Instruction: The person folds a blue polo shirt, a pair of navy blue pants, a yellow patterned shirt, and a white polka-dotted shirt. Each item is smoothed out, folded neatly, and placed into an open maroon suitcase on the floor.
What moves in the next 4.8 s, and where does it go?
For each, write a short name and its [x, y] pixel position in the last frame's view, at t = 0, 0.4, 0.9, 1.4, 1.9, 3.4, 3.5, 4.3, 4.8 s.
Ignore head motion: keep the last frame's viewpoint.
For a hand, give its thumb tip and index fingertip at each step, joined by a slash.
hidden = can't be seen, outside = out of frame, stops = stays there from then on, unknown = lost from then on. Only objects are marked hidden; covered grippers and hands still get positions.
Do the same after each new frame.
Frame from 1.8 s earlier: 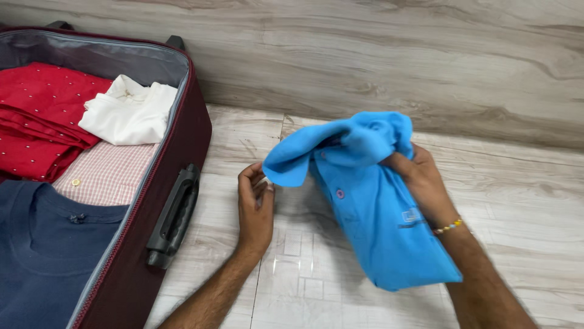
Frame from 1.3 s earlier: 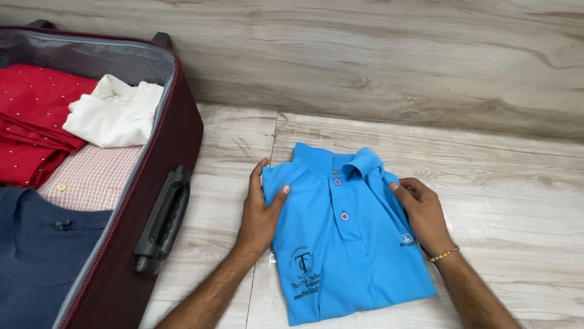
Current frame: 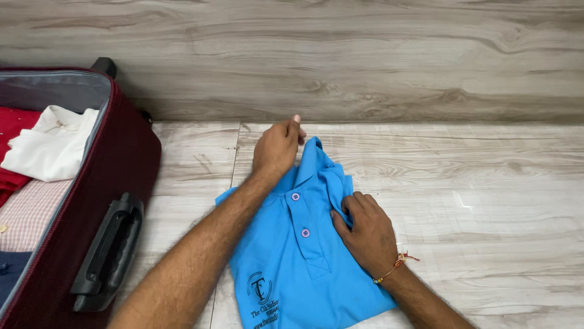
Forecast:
left hand: [300, 124]/[304, 141] [324, 148]/[328, 148] [292, 143]/[301, 129] [278, 163]/[274, 162] [246, 187]/[259, 166] [243, 157]/[237, 156] [246, 166]/[241, 146] [249, 180]/[254, 163] [248, 174]/[241, 180]
right hand: [333, 214]/[345, 213] [332, 217]/[345, 216] [335, 211]/[347, 191] [338, 214]/[330, 194] [336, 213]/[329, 193] [337, 215]/[329, 192] [338, 215]/[330, 192] [345, 185]/[345, 183] [305, 158]/[310, 155]

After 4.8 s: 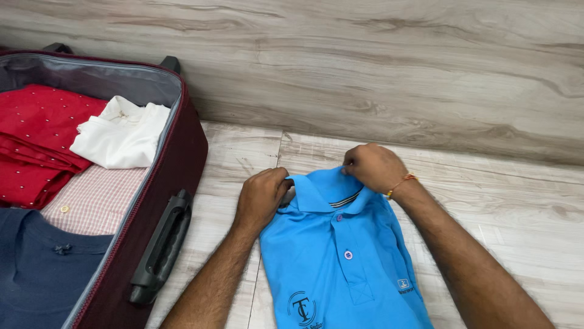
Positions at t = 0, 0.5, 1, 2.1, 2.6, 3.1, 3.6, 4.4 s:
blue polo shirt: [342, 263] [339, 256] [338, 261] [357, 287] [357, 287] [364, 283] [368, 173] outside
left hand: [289, 181]/[281, 186] [283, 172]/[279, 175] [257, 169]/[258, 175] [286, 213]/[289, 224] [304, 241]/[275, 213] [331, 255]/[330, 248] [333, 74]/[334, 66] outside
right hand: [345, 172]/[349, 170] [361, 154]/[361, 144] [355, 223]/[361, 198] [378, 250]/[388, 223] [379, 245]/[404, 219] [383, 246]/[402, 238] [423, 170]/[452, 148] [57, 294]/[54, 271]

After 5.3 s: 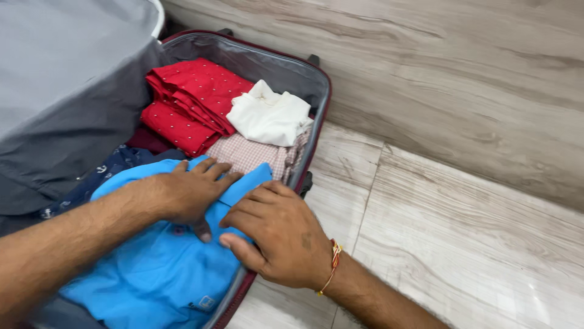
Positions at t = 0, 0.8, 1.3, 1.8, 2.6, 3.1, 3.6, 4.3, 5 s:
blue polo shirt: [164, 256] hidden hidden hidden hidden hidden hidden [301, 184] [301, 184]
navy blue pants: hidden hidden hidden outside outside hidden outside [508, 292] [474, 306]
left hand: [206, 232]/[238, 175] outside/[521, 310] outside outside outside outside outside [350, 213]/[363, 176] [448, 290]/[464, 263]
right hand: [223, 246]/[230, 230] outside/[528, 321] outside outside outside unknown

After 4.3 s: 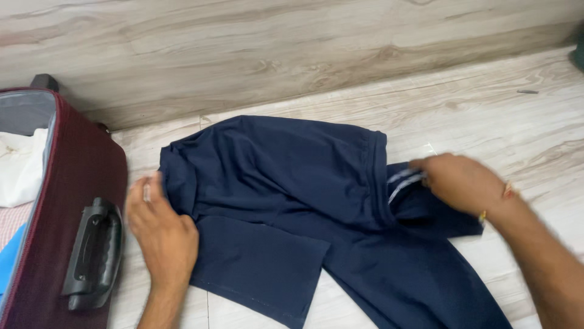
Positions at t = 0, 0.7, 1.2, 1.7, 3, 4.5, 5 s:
navy blue pants: [306, 206] [292, 232] [278, 239] [265, 189] [261, 169] [294, 170] [299, 170]
left hand: [178, 215]/[161, 175] [286, 226]/[287, 196] [244, 215]/[226, 179] [134, 181]/[138, 159] [222, 142]/[209, 124] [245, 193]/[224, 163] [250, 159]/[241, 147]
right hand: [425, 175]/[409, 165] [370, 246]/[384, 215] [473, 267]/[484, 259] [428, 115]/[426, 93] [432, 135]/[420, 115] [438, 146]/[439, 132] [447, 118]/[447, 115]

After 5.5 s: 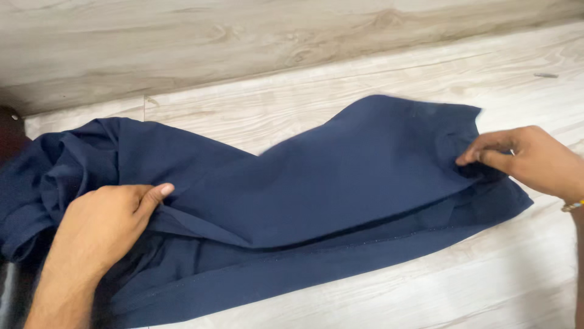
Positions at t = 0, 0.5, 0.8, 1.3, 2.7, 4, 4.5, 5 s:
navy blue pants: [265, 206] [251, 183] [255, 180] [253, 181] [314, 194] [320, 164] [290, 181] [310, 183]
left hand: [159, 185]/[147, 198] [171, 136]/[143, 114] [214, 187]/[207, 167] [275, 267]/[265, 253] [266, 212]/[271, 195] [182, 192]/[188, 176] [95, 247]/[118, 229] [179, 228]/[159, 184]
right hand: [478, 145]/[467, 149] [425, 91]/[435, 72] [445, 131]/[454, 124] [470, 200]/[473, 181] [505, 82]/[521, 61] [305, 235]/[292, 218] [375, 126]/[361, 101] [327, 141]/[338, 123]

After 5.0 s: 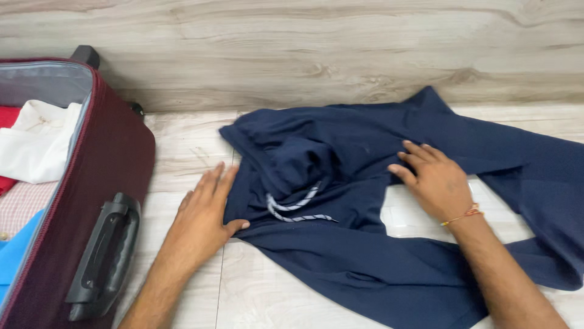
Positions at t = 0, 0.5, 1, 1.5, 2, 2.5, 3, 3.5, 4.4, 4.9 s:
navy blue pants: [370, 201] [376, 213] [337, 213] [343, 195] [349, 194] [368, 179] [382, 155] [362, 167] [351, 167] [330, 168]
left hand: [247, 215]/[240, 175] [273, 207]/[261, 193] [223, 280]/[217, 273] [261, 166]/[248, 136] [306, 263]/[305, 241] [217, 170]/[228, 171] [289, 72]/[299, 51] [261, 172]/[259, 152] [281, 169]/[269, 133] [418, 244]/[418, 208]
right hand: [391, 167]/[402, 153] [293, 149]/[292, 108] [269, 123]/[277, 96] [422, 181]/[420, 161] [499, 246]/[492, 234] outside outside outside [557, 201]/[583, 165] [527, 191]/[546, 164]

